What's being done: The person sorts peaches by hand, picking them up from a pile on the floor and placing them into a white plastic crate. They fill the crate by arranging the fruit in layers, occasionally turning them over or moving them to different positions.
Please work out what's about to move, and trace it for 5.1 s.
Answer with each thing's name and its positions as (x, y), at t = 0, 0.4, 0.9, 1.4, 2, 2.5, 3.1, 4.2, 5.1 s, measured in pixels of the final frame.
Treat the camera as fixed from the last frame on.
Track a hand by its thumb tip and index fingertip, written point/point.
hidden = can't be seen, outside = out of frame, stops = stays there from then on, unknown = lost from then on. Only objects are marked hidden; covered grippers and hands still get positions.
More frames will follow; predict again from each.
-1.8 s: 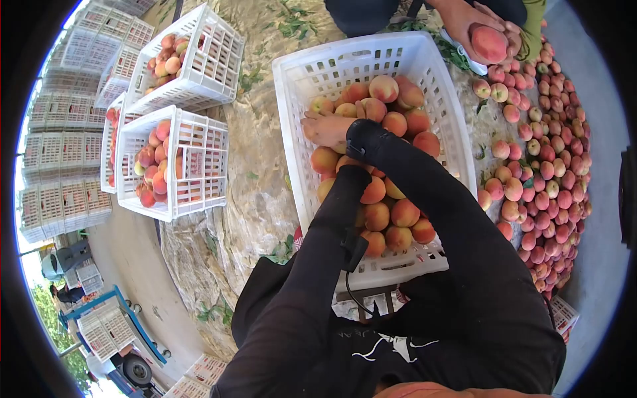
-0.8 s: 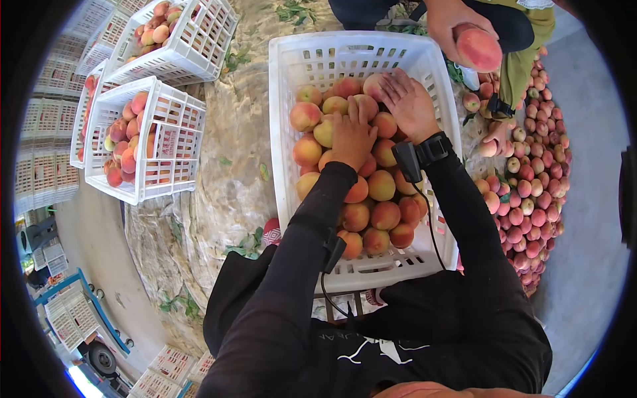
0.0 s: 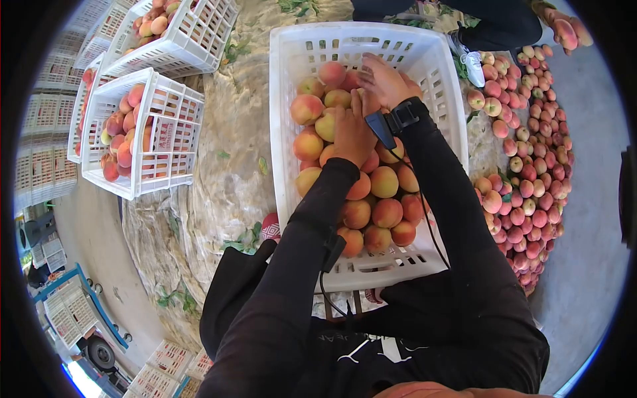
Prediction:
pink-red peach: (332, 74) (320, 76) (303, 83) stops
red peach: hidden hidden hidden hidden hidden hidden (493, 223) (472, 194) (337, 82)
left hand: (374, 123)/(368, 96) (378, 116)/(376, 107) (376, 133)/(373, 118) (374, 141)/(360, 120) (372, 130)/(366, 101) (377, 123)/(366, 94) (377, 123)/(369, 96) (383, 124)/(374, 96) (377, 125)/(365, 98)
right hand: (364, 57)/(362, 55) (317, 74)/(323, 69) (306, 86)/(300, 82) (312, 88)/(310, 71) (365, 71)/(356, 64) (374, 60)/(365, 58) (512, 222)/(517, 211) (464, 191)/(482, 192) (335, 83)/(338, 57)

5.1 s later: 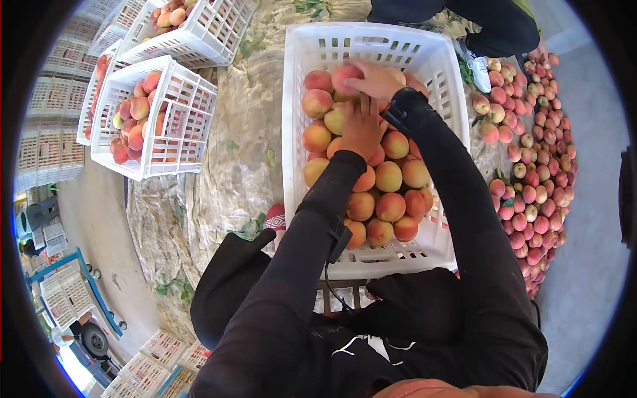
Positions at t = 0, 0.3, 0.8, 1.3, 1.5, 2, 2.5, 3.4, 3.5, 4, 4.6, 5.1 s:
pink and cream peach: hidden hidden hidden hidden hidden hidden (444, 241) (481, 119) (437, 85) (364, 69) stops
left hand: (384, 121)/(374, 95) (373, 112)/(365, 90) (363, 108)/(353, 74) (365, 110)/(353, 77) (366, 110)/(352, 77) (366, 112)/(351, 79) (366, 109)/(355, 80) (365, 109)/(350, 79) (365, 110)/(350, 79) (364, 109)/(349, 79) (361, 101)/(349, 73) (353, 138)/(347, 108)
right hand: (345, 79)/(349, 55) (344, 76)/(341, 71) (389, 72)/(393, 64) (386, 84)/(394, 69) (386, 80)/(393, 65) (528, 182)/(531, 169) (467, 226)/(479, 222) (487, 134)/(507, 104) (449, 109)/(470, 66) (482, 118)/(498, 92) (467, 239)/(473, 234) (469, 198)/(478, 196)

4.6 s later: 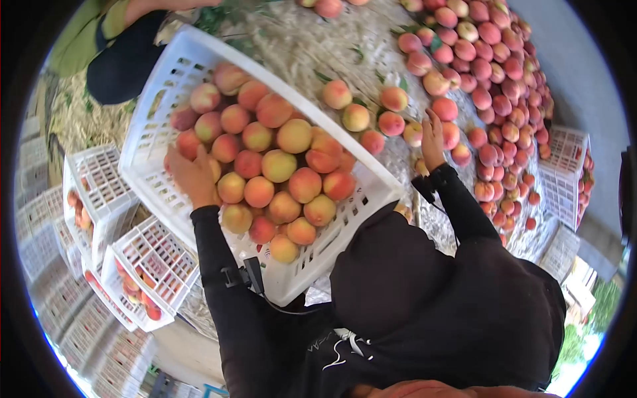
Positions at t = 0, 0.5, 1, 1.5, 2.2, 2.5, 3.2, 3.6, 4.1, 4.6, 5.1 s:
orange-red peach: (259, 192) (259, 192) (259, 192) (259, 192) (259, 192) (259, 192) (254, 201) (257, 215) stops
left hand: (199, 146)/(170, 144) (203, 197)/(176, 189) (232, 249)/(202, 247) (281, 223)/(284, 210) (285, 206)/(284, 196) (287, 209)/(285, 200) (289, 230)/(288, 217) (310, 264)/(306, 256) (336, 241)/(328, 229) (331, 237)/(322, 229) (320, 247)/(315, 233)
right hand: (423, 121)/(426, 110) (390, 81)/(399, 69) (417, 150)/(421, 128) (429, 176)/(428, 159) (525, 161)/(530, 141) (311, 270)/(280, 241) (263, 199)/(244, 191) (259, 262)/(225, 231) (503, 186)/(508, 172) (445, 239)/(449, 228) (420, 222)/(416, 211)

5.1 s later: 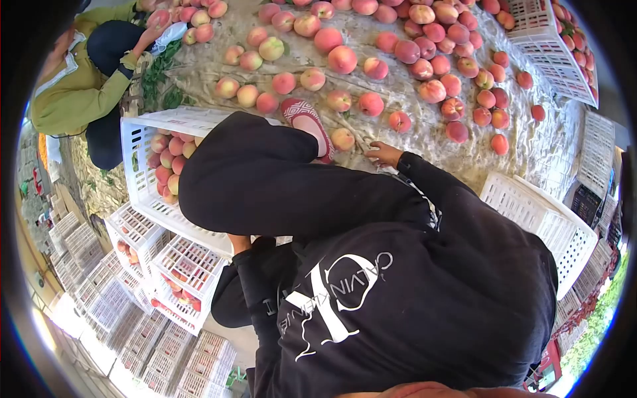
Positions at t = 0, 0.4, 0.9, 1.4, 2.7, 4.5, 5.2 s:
pink and yellow peach: hidden hidden hidden (375, 60) (172, 88) (159, 334) hidden
left hand: (235, 204)/(229, 195) (236, 206)/(229, 198) (257, 172)/(252, 163) (283, 143)/(280, 132) (214, 245)/(206, 242) (163, 330)/(159, 317) (209, 237)/(198, 238)
right hand: (363, 153)/(368, 144) (340, 143)/(340, 119) (403, 101)/(418, 96) (379, 66)/(383, 61) (158, 66)/(155, 78) (197, 205)/(201, 205) (211, 216)/(202, 208)

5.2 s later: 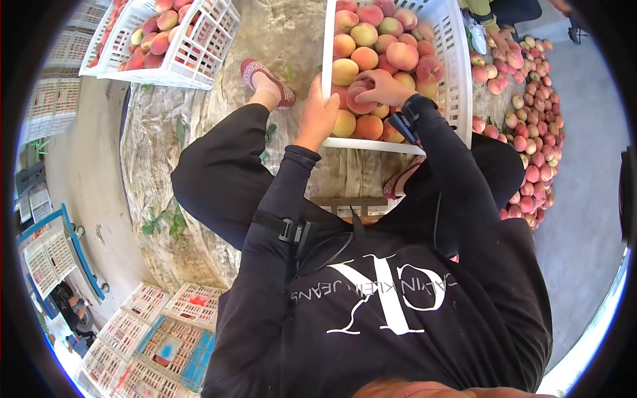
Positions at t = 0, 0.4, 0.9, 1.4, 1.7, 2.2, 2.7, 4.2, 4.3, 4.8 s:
rosy peach: (360, 97) (356, 101) (361, 107) (235, 66) (120, 11) hidden hidden hidden hidden hidden
coral peach: hidden hidden hidden (398, 32) (398, 32) (362, 102) (345, 112) hidden hidden hidden
dark red peach: (430, 70) (430, 70) (430, 70) (430, 70) (430, 70) (430, 70) (430, 70) (418, 82) (417, 85) (387, 117)
yellow blushed peach: hidden hidden hidden hidden hidden hidden hidden (389, 76) (389, 76) (363, 100)
left hand: (336, 96)/(322, 72) (333, 113)/(321, 92) (350, 125)/(337, 96) (195, 70)/(221, 54) (206, 0)/outside (336, 98)/(324, 78) (316, 96)/(317, 89) (357, 129)/(365, 116) (358, 128)/(363, 117) (362, 123)/(362, 117)
right hand: (361, 98)/(357, 79) (353, 115)/(354, 89) (360, 142)/(359, 86) (391, 163)/(398, 118) (442, 143)/(453, 115) (365, 110)/(359, 81) (353, 106)/(356, 99) (419, 83)/(426, 65) (419, 88)/(424, 72) (391, 125)/(388, 94)

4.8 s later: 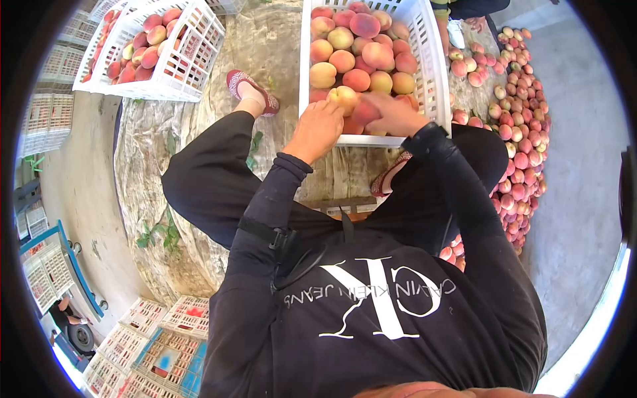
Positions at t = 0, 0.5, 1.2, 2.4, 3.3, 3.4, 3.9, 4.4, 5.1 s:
yellow blushed peach: (342, 99) (341, 99) hidden (389, 116) (385, 120) (385, 120) (389, 122) stops
pale yellow peach: hidden hidden hidden hidden (372, 92) (372, 92) (372, 92) (407, 96) (416, 125)
left hand: (341, 119)/(340, 114) (355, 127)/(355, 107) (371, 144)/(367, 117) (370, 143)/(365, 116) (374, 146)/(369, 116) (376, 147)/(372, 113) (381, 152)/(389, 111) stops
right hand: (370, 119)/(365, 90) (359, 123)/(359, 106) (326, 104)/(339, 97) (388, 129)/(391, 101) (385, 127)/(394, 108) (385, 127)/(394, 107) (387, 99)/(388, 84) (400, 93)/(404, 84) (424, 125)/(413, 108)

